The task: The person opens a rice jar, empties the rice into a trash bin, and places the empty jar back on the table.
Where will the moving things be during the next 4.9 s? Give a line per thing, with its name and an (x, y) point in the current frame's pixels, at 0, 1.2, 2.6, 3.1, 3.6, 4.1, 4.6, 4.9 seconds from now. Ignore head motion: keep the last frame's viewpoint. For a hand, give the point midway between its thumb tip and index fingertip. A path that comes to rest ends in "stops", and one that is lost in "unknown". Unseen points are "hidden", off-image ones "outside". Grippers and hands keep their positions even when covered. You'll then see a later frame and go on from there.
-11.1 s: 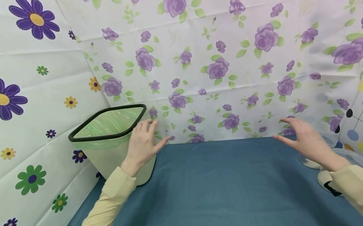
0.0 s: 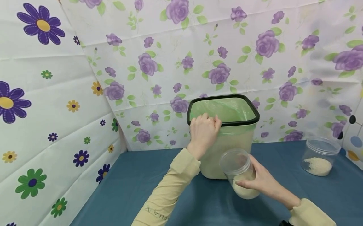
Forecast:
clear plastic rice jar: (241, 175) (238, 171) (238, 172) (238, 172) (237, 171) stops
clear plastic jar lid: (235, 161) (233, 158) (232, 159) (231, 159) (230, 157) stops
left hand: (210, 124) (227, 143) (239, 155) (240, 155) (238, 153) (236, 150) (234, 149) (232, 149)
right hand: (234, 163) (231, 160) (230, 159) (229, 159) (228, 159) stops

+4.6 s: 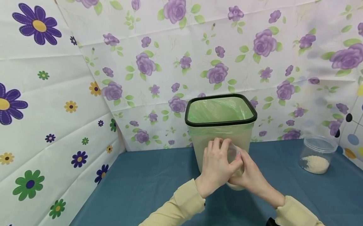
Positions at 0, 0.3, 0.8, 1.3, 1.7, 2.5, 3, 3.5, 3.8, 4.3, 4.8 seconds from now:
left hand: (232, 148) (230, 148) (230, 151) (232, 155) (240, 166) (239, 163) (238, 161) (237, 157) (236, 154) (232, 151) (228, 150)

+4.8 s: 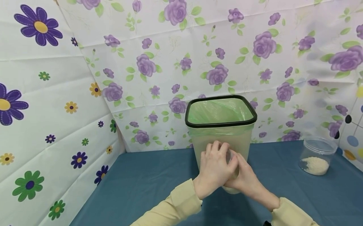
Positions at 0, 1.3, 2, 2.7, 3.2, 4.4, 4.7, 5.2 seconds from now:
left hand: (229, 151) (237, 169) (235, 164) (233, 153) (230, 152) (238, 169) (237, 167) (235, 162)
right hand: (221, 162) (223, 171) (222, 169) (221, 162) (220, 162) (223, 174) (222, 173) (220, 169)

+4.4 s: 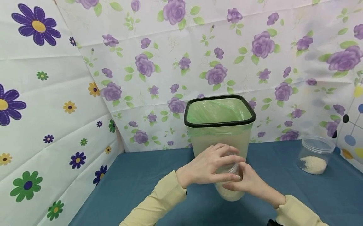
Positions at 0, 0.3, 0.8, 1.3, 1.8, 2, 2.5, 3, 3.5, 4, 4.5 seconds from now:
left hand: (236, 169) (236, 167) (234, 162) (232, 156) (229, 154) (229, 153) (229, 155) (234, 168) (234, 164) (231, 158) (227, 154)
right hand: (222, 173) (221, 172) (219, 169) (218, 164) (218, 164) (219, 164) (219, 163) (220, 167) (220, 167) (219, 164) (217, 165)

